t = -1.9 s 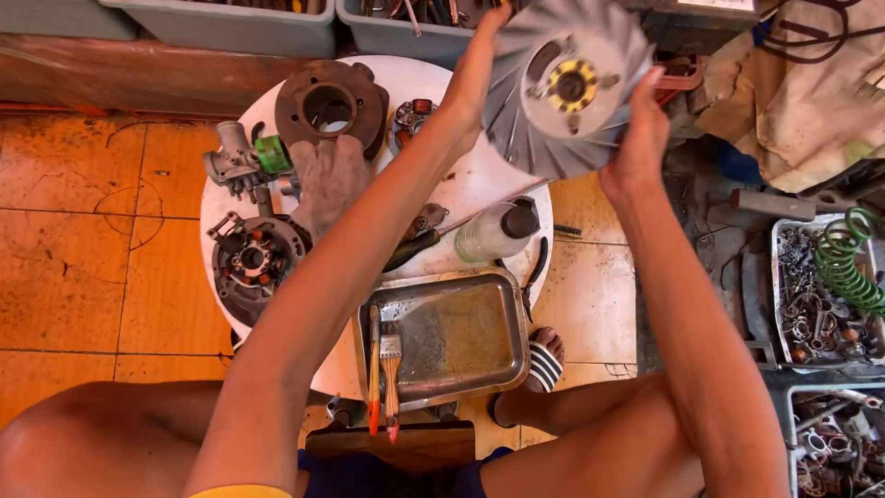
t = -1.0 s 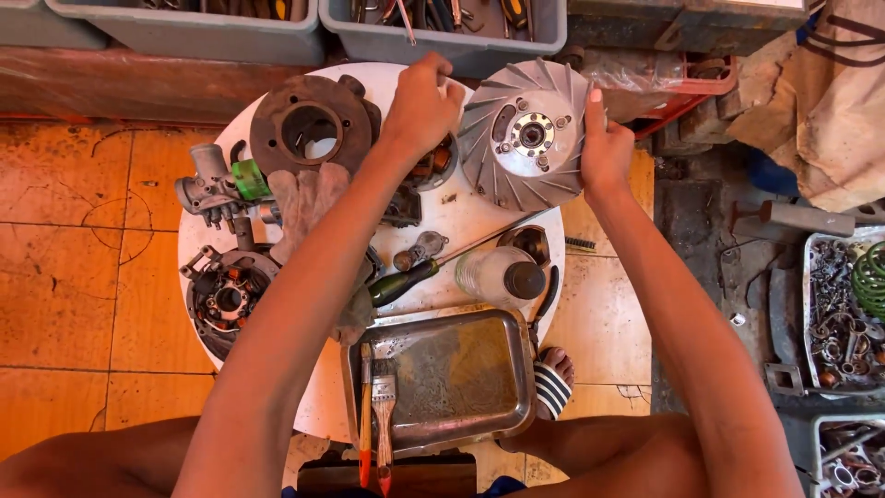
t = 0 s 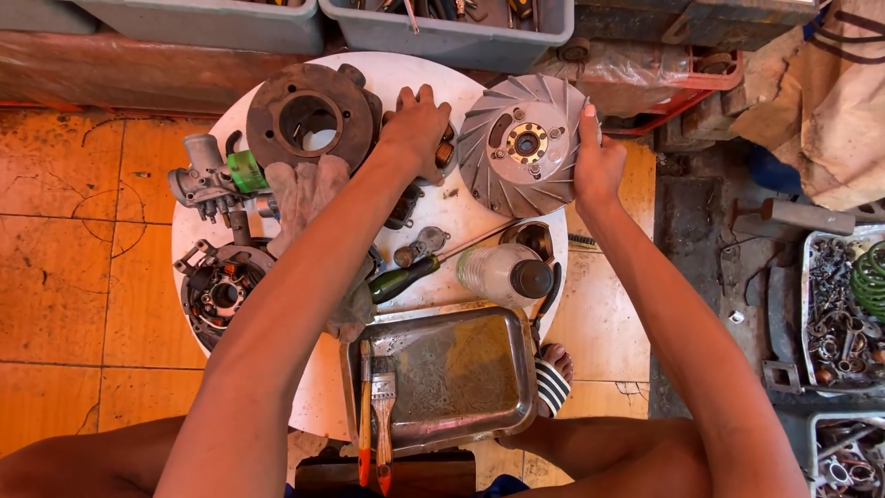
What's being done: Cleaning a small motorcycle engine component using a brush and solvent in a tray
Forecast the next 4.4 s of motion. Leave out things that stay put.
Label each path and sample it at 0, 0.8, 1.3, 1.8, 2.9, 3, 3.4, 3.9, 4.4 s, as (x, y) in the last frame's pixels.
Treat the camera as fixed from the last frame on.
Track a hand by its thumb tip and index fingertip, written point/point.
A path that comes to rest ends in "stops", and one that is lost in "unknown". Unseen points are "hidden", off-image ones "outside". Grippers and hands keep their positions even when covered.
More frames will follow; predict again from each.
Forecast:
grey finned flywheel: (523, 145) (520, 147) (465, 165) (461, 177) stops
stator plate with copper coils: (431, 147) (446, 97) (479, 114) (469, 119) (461, 149) stops
small dark metal piston: (530, 241) (530, 241) (530, 241) (530, 241) (525, 267) (537, 308) (435, 403) (433, 381) (414, 397)
left hand: (438, 188)/(436, 124) (474, 117)/(447, 73) (501, 145)/(479, 78) (489, 159)/(468, 85) (433, 340)/(403, 276) (420, 381)/(402, 313) (400, 443)/(394, 382) (364, 401)/(356, 384) (379, 432)/(362, 418)
right hand: (586, 109)/(593, 156) (583, 111)/(574, 147) (507, 119)/(499, 141) (544, 91)/(526, 103) (523, 285)/(532, 235) (535, 330)/(545, 275) (447, 416)/(435, 352) (453, 391)/(435, 339) (423, 420)/(417, 362)

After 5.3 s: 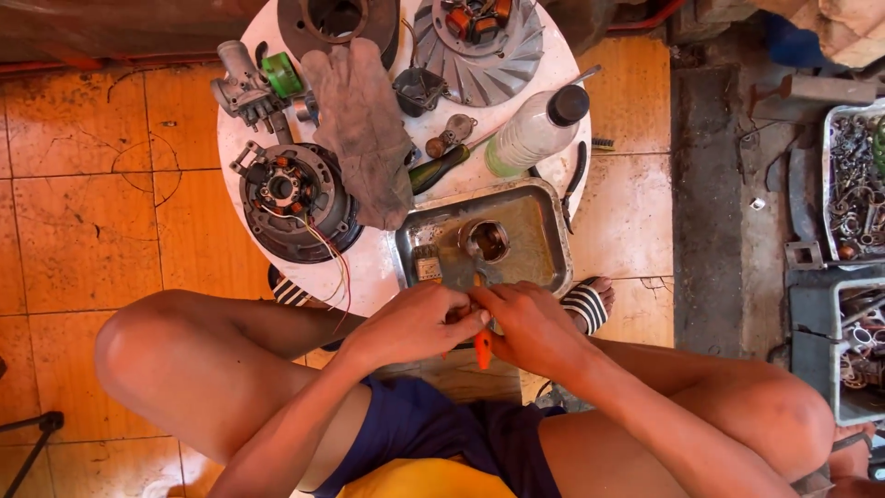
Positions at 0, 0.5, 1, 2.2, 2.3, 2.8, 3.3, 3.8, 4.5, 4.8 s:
small dark metal piston: (485, 241) (493, 247) (486, 254) (486, 259) (487, 259) (484, 256) (486, 262) (479, 265) (476, 260) (480, 258)
narrow orange-tipped brush: (481, 321) (573, 268) (572, 253) (554, 300) (539, 297) (513, 287) (516, 263) (510, 262) (509, 269) (508, 270)
left hand: (485, 315)/(460, 343) (497, 287)/(479, 218) (485, 287)/(484, 226) (483, 283)/(485, 236) (482, 286)/(485, 236) (483, 279)/(482, 234) stops
right hand: (492, 338)/(475, 299) (560, 266)/(535, 255) (554, 243)/(548, 243) (533, 288)/(525, 294) (517, 289)/(514, 292) (497, 281)/(483, 276) (500, 261)/(494, 269) (485, 256)/(482, 262) (484, 262)/(484, 272) (479, 267)/(485, 278)

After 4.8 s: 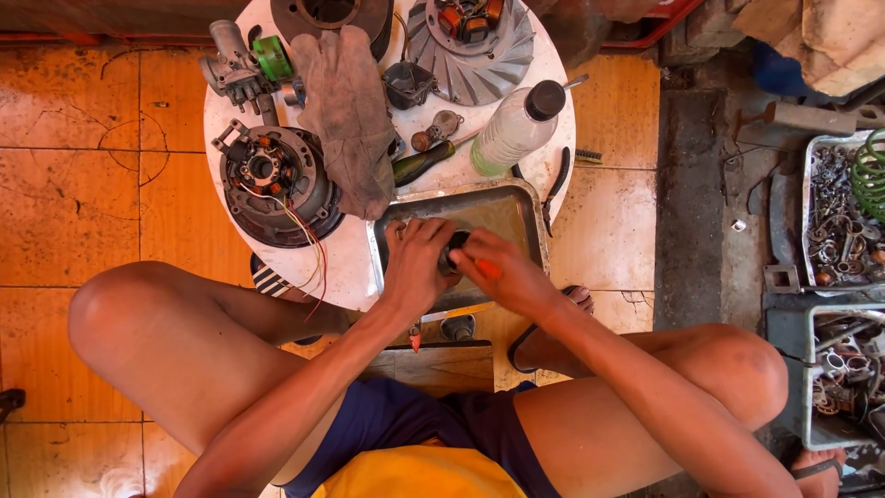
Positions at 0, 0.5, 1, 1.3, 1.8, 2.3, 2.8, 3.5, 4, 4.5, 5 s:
narrow orange-tipped brush: (481, 264) (487, 253) (543, 234) (545, 241) (526, 257) (520, 254) (532, 251) (508, 260) (509, 251) (521, 238) (502, 261)
right hand: (451, 258)/(457, 270) (465, 243)/(473, 263) (521, 227)/(521, 233) (533, 234)/(528, 229) (510, 244)/(498, 249) (505, 235)/(497, 256) (520, 233)/(513, 256) (489, 244)/(476, 258) (491, 231)/(473, 251) (515, 226)/(508, 245) (478, 246)/(467, 243)

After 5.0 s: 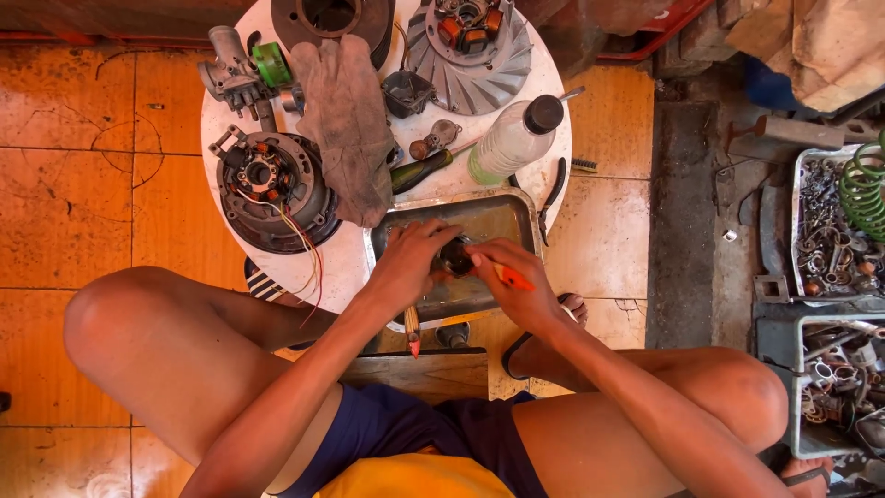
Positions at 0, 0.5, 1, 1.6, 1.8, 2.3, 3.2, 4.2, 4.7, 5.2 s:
narrow orange-tipped brush: (501, 271) (496, 254) (491, 260) (520, 250) (536, 254) (493, 285) (488, 285) (537, 246) (518, 289) (513, 268)
left hand: (457, 278)/(460, 231) (446, 264)/(457, 228) (450, 275)/(452, 233) (462, 287)/(454, 232) (457, 282)/(456, 237) (458, 278)/(459, 239) (455, 278)/(457, 240) (447, 255)/(452, 233) (455, 284)/(464, 231) (455, 283)/(459, 231)
right hand: (477, 256)/(466, 253) (471, 240)/(466, 240) (464, 250)/(455, 249) (507, 235)/(504, 254) (522, 230)/(505, 239) (471, 271)/(460, 266) (465, 271)/(460, 271) (520, 238)/(520, 236) (489, 269)/(481, 275) (481, 253)/(479, 270)

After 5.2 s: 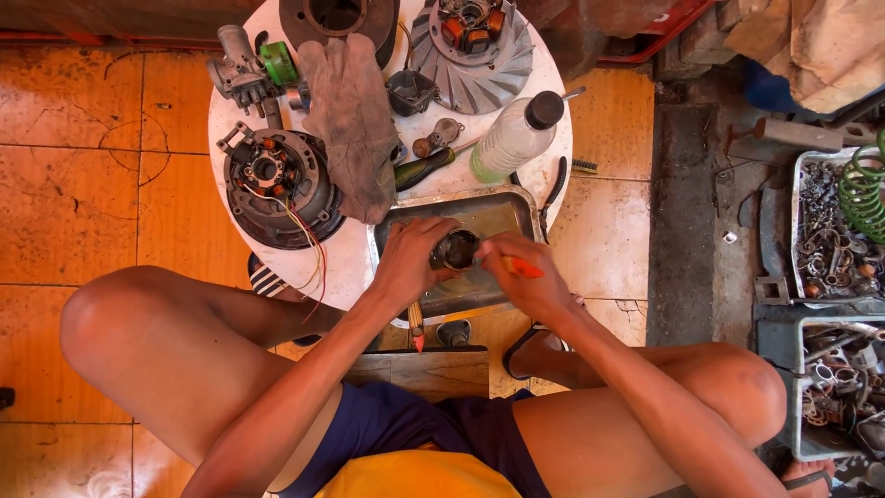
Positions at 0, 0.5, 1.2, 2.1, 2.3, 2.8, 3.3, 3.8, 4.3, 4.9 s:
narrow orange-tipped brush: (510, 261) (529, 253) (530, 278) (503, 284) (504, 282) (540, 248) (527, 275) (486, 274) (499, 267) (489, 267)
left hand: (454, 278)/(458, 226) (451, 285)/(459, 230) (445, 286)/(453, 247) (454, 279)/(462, 247) (456, 283)/(462, 248) (453, 284)/(447, 237) (464, 281)/(448, 238) (466, 289)/(463, 246) stops
right hand: (479, 247)/(477, 263) (515, 243)/(520, 240) (511, 259)/(514, 265) (477, 273)/(482, 291) (484, 271)/(496, 297) (527, 234)/(529, 264) (507, 260)/(512, 282) (469, 254)/(489, 272) (477, 251)/(494, 278) (471, 254)/(491, 280)

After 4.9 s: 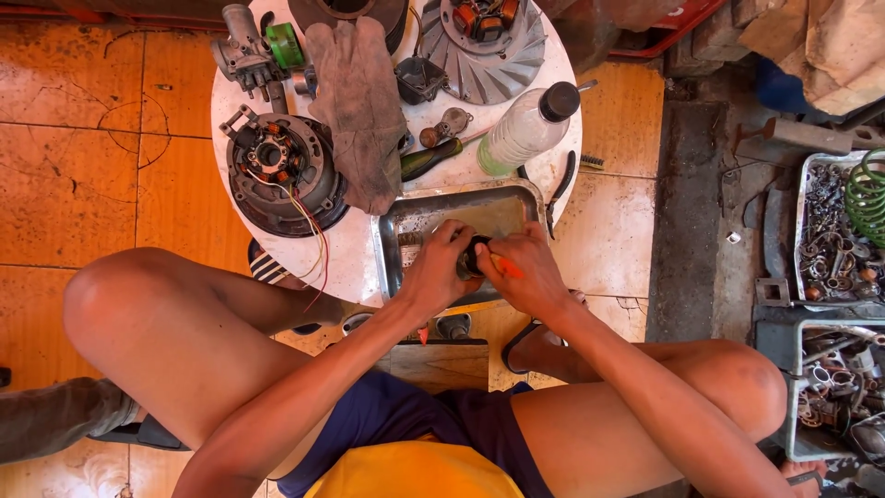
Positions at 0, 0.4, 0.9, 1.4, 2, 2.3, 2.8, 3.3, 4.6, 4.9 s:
small dark metal piston: (473, 257) (474, 255) (477, 257) (477, 261) (478, 252) (475, 246) (479, 244) (465, 235) stops
narrow orange-tipped brush: (499, 261) (508, 257) (502, 257) (508, 254) (516, 259) (516, 260) (522, 255) (536, 259) (517, 233) (513, 233)
left hand: (475, 283)/(476, 235) (479, 281)/(475, 232) (477, 279)/(478, 234) (479, 284)/(475, 235) (476, 275)/(469, 232) (473, 272)/(466, 229) (473, 270)/(469, 229) (471, 261)/(456, 217) (470, 263)/(463, 216) (471, 264)/(463, 215)
right hand: (481, 248)/(501, 275) (487, 240)/(500, 272) (487, 247)/(506, 279) (486, 247)/(511, 282) (492, 250)/(507, 279) (498, 247)/(513, 282) (506, 238)/(520, 272) (524, 239)/(526, 272) (491, 213)/(495, 258) (494, 217)/(504, 256)

